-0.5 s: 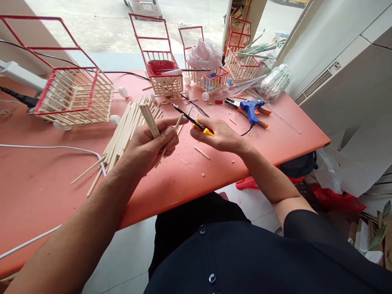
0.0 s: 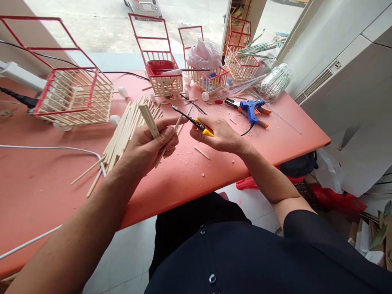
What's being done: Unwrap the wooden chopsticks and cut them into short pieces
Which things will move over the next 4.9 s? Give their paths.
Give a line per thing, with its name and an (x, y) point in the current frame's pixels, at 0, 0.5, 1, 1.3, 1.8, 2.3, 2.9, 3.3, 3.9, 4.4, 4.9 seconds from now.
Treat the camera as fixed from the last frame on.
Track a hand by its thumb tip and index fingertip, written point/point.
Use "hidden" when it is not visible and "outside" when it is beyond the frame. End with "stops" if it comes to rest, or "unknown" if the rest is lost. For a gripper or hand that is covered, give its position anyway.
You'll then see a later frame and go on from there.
yellow-handled wire cutters: (197, 124) (196, 123) (196, 125) (202, 114) (196, 125) (196, 124) (196, 125) (195, 126) (213, 107) (211, 108) (210, 107)
bundle of cut chopsticks: (151, 125) (151, 125) (151, 126) (155, 125) (153, 124) (153, 124) (154, 125) (155, 125) (155, 131) (172, 127) (171, 127)
left hand: (177, 127)/(185, 124) (179, 128)/(184, 126) (178, 130)/(183, 128) (182, 131)/(185, 131) (180, 128)/(184, 128) (175, 128)/(187, 125) (180, 128)/(187, 127) (179, 129)/(186, 132) (173, 115)/(164, 130) (188, 118)/(186, 124) (193, 125)/(191, 122)
right hand: (184, 131)/(199, 133) (185, 131)/(200, 133) (184, 134)/(205, 136) (192, 117)/(199, 131) (184, 133)/(200, 136) (184, 132)/(201, 135) (182, 133)/(202, 136) (182, 132)/(202, 137) (202, 102)/(205, 122) (201, 105)/(206, 122) (198, 108)/(207, 122)

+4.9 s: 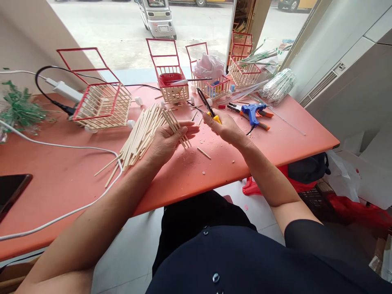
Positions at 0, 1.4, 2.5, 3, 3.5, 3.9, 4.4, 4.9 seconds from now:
yellow-handled wire cutters: (210, 110) (207, 115) (226, 100) (224, 101) (224, 102) (221, 104) (205, 121) (199, 123)
bundle of cut chopsticks: (176, 128) (177, 129) (169, 130) (166, 133) (169, 133) (156, 129) (173, 125) (143, 114)
left hand: (194, 126)/(194, 124) (195, 131)/(197, 128) (186, 132)/(184, 132) (182, 124)/(178, 128) (186, 134)/(181, 143) (176, 129)/(171, 133) (183, 126)/(181, 137) (164, 120)/(161, 133)
right hand: (198, 111)/(208, 124) (194, 116)/(209, 126) (225, 81)/(207, 107) (222, 83)/(200, 109) (223, 82)/(196, 107) (222, 84)/(197, 113) (199, 106)/(192, 135) (187, 130)/(196, 130)

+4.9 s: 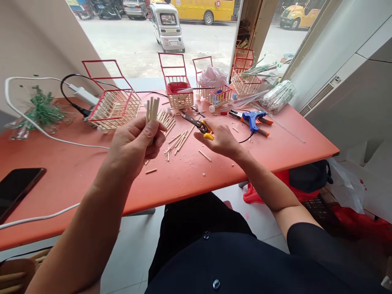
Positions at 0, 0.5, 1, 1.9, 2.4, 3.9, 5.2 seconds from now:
yellow-handled wire cutters: (202, 127) (194, 139) (193, 140) (298, 125) (298, 130) stops
bundle of cut chopsticks: (152, 116) (171, 143) (168, 142) (184, 152) (182, 154) (173, 153) (183, 152)
left hand: (169, 122)/(166, 134) (165, 150)/(158, 158) (160, 146)/(153, 155) (179, 159)/(173, 165) (178, 159)/(173, 167) (183, 153)/(182, 155) (182, 161)/(182, 168)
right hand: (189, 133)/(198, 133) (196, 145)/(195, 131) (194, 145)/(194, 131) (287, 131)/(296, 130) (287, 134)/(301, 133) (290, 134)/(302, 129) (292, 138)/(304, 129)

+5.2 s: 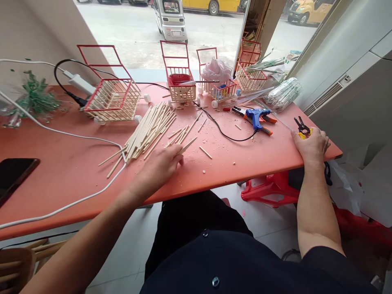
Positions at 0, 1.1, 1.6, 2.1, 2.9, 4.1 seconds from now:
yellow-handled wire cutters: (303, 129) (302, 129) (302, 130) (302, 130) (304, 129) (317, 128)
bundle of cut chopsticks: (184, 148) (199, 163) (225, 112) (227, 114) (230, 118) (230, 118)
left hand: (182, 157)/(182, 164) (193, 181)/(192, 195) (217, 128)/(216, 123) unknown
right hand: (295, 138)/(307, 130) (291, 134)/(304, 131) (291, 134)/(304, 131) (291, 135)/(303, 131) (293, 135)/(306, 130) (303, 131)/(313, 126)

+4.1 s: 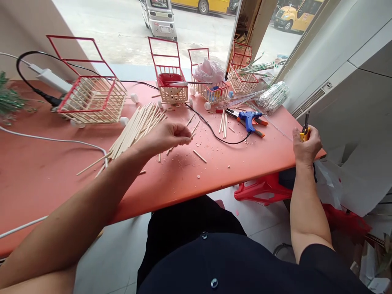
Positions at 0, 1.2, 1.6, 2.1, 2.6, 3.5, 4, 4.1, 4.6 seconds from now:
yellow-handled wire cutters: (305, 131) (195, 126) (196, 127) (202, 122) (203, 124) (202, 124) (205, 126) (210, 129) (210, 115)
short chopstick piece: (190, 136) (173, 116) (176, 118) (191, 130) (191, 133) (177, 119) (175, 117) (176, 117) (194, 130)
left hand: (191, 140)/(191, 141) (182, 123)/(173, 129) (185, 125)/(177, 129) (189, 130)/(189, 135) (186, 126)/(189, 131) (186, 121)/(181, 124) (184, 120)/(177, 124) (185, 122)/(179, 125) (198, 130)/(194, 139)
right hand: (293, 133)/(301, 128) (189, 121)/(191, 139) (189, 125)/(193, 142) (191, 120)/(192, 134) (187, 136)/(193, 135) (191, 123)/(192, 137) (197, 129)/(196, 143) (199, 132)/(201, 146) (201, 113)/(214, 137)

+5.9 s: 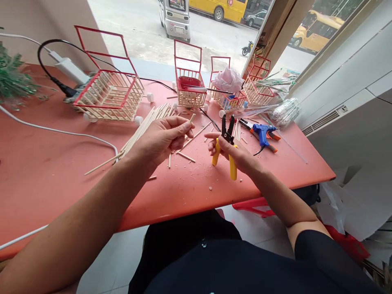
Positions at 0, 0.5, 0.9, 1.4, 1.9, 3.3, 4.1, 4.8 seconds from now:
yellow-handled wire cutters: (226, 142) (228, 140) (227, 123) (218, 137) (208, 142) stops
short chopstick piece: (191, 120) (215, 156) (212, 140) (198, 126) (197, 128) (195, 133) stops
left hand: (201, 123)/(192, 129) (223, 160)/(212, 165) (219, 143)/(209, 150) (206, 129)/(197, 134) (202, 131)/(196, 135) (200, 125)/(198, 138) (204, 133)/(196, 138) (188, 118)/(196, 130)
right hand: (216, 138)/(204, 140) (223, 121)/(209, 147) (231, 121)/(209, 132) (213, 142)/(205, 145) (201, 151)/(207, 155) (203, 151)/(211, 158) (202, 153)/(207, 154) (203, 151)/(211, 156)

